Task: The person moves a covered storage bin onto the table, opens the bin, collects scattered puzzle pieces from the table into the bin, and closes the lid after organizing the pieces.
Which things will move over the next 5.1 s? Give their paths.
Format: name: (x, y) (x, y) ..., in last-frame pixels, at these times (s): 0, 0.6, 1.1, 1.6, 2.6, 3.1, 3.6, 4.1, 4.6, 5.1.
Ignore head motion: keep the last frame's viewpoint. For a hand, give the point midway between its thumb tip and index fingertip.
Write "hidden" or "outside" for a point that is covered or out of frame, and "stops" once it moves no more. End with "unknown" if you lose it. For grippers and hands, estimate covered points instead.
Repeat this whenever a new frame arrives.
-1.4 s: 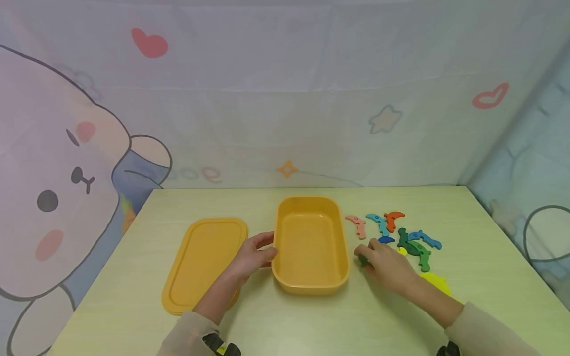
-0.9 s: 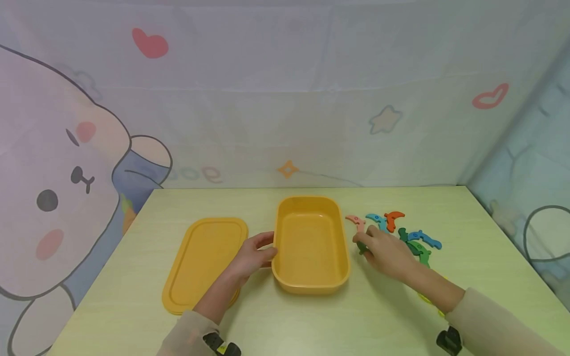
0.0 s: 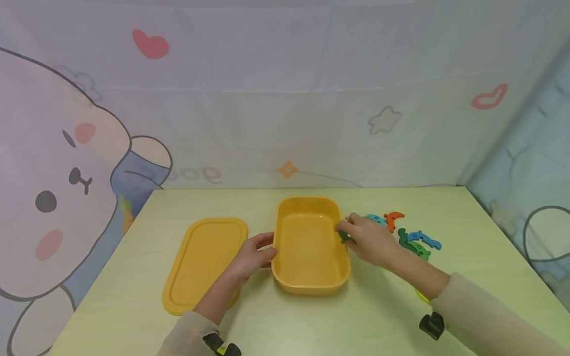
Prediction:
dark green puzzle piece: (345, 236) (325, 247) (314, 251) (306, 255) (297, 261) (298, 272) stops
right hand: (335, 234) (316, 244) (306, 247) (299, 251) (290, 257) (289, 254) (297, 246) (312, 229) (326, 213) (339, 207)

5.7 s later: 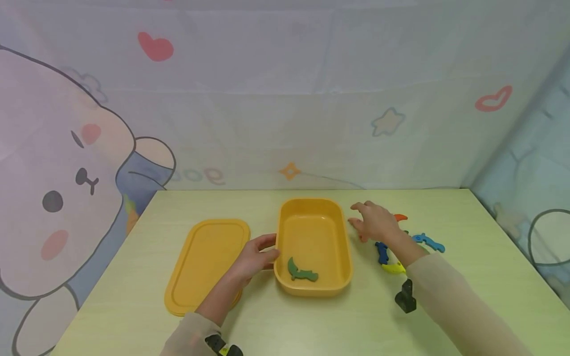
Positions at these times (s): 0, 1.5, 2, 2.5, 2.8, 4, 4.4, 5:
pink puzzle piece: (362, 232) (355, 224) (353, 230) (353, 231) (353, 231) (353, 224) (353, 223) (348, 226)
right hand: (345, 212) (351, 224) (348, 226) (346, 226) (346, 226) (347, 221) (348, 220) (341, 223)

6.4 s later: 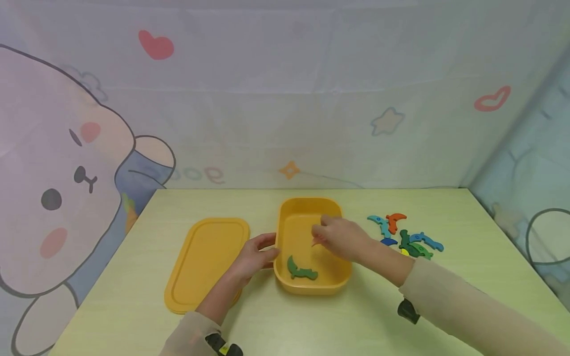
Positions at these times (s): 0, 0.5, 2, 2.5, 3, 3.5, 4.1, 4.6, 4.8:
pink puzzle piece: (316, 242) (312, 248) (322, 263) stops
right hand: (311, 238) (306, 243) (315, 235) (326, 227) (342, 224) (355, 231) (365, 247) (376, 260) (379, 263)

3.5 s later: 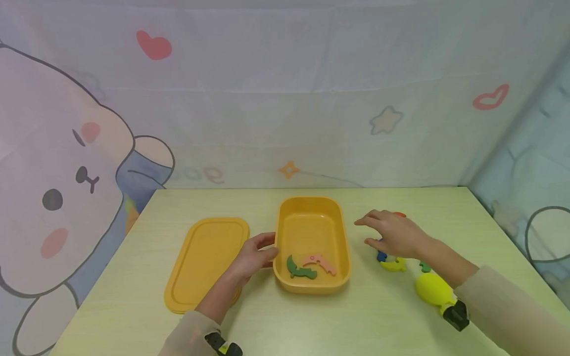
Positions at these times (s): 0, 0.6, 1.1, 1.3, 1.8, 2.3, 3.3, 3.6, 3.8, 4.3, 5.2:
small yellow puzzle piece: (396, 264) (396, 264) (396, 264) (396, 264) (396, 264) (386, 268) (381, 269) (381, 269) (381, 264) (375, 254) (355, 233)
right hand: (354, 230) (364, 246) (375, 258) (378, 261) (378, 264) (376, 264) (373, 264) (373, 263) (373, 260) (369, 250) (351, 230)

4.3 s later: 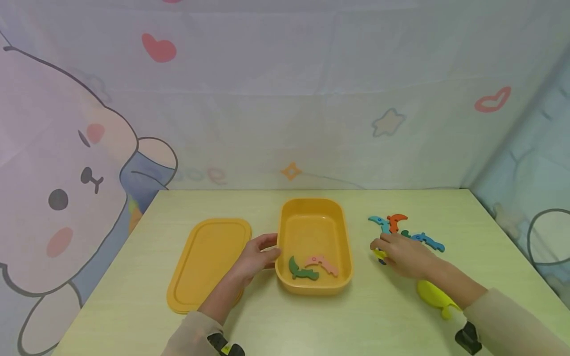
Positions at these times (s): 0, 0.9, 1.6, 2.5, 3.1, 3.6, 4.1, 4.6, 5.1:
small yellow puzzle piece: (380, 254) (361, 233) (343, 227) (319, 232) (309, 234) (303, 238) (301, 238) (300, 240) (303, 248)
right hand: (371, 251) (353, 231) (336, 227) (314, 230) (304, 232) (298, 235) (296, 236) (295, 237) (302, 233)

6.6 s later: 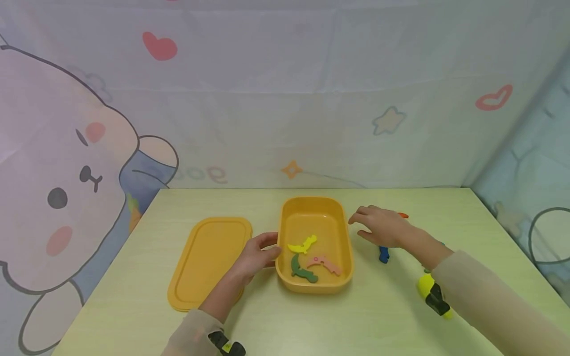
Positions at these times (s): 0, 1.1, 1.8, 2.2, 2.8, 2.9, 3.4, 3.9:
dark blue puzzle piece: (384, 254) (384, 254) (383, 253) (380, 253) (377, 253) (377, 253) (376, 253) (375, 244)
right hand: (348, 227) (372, 245) (373, 249) (372, 249) (371, 248) (371, 248) (371, 249) (369, 240)

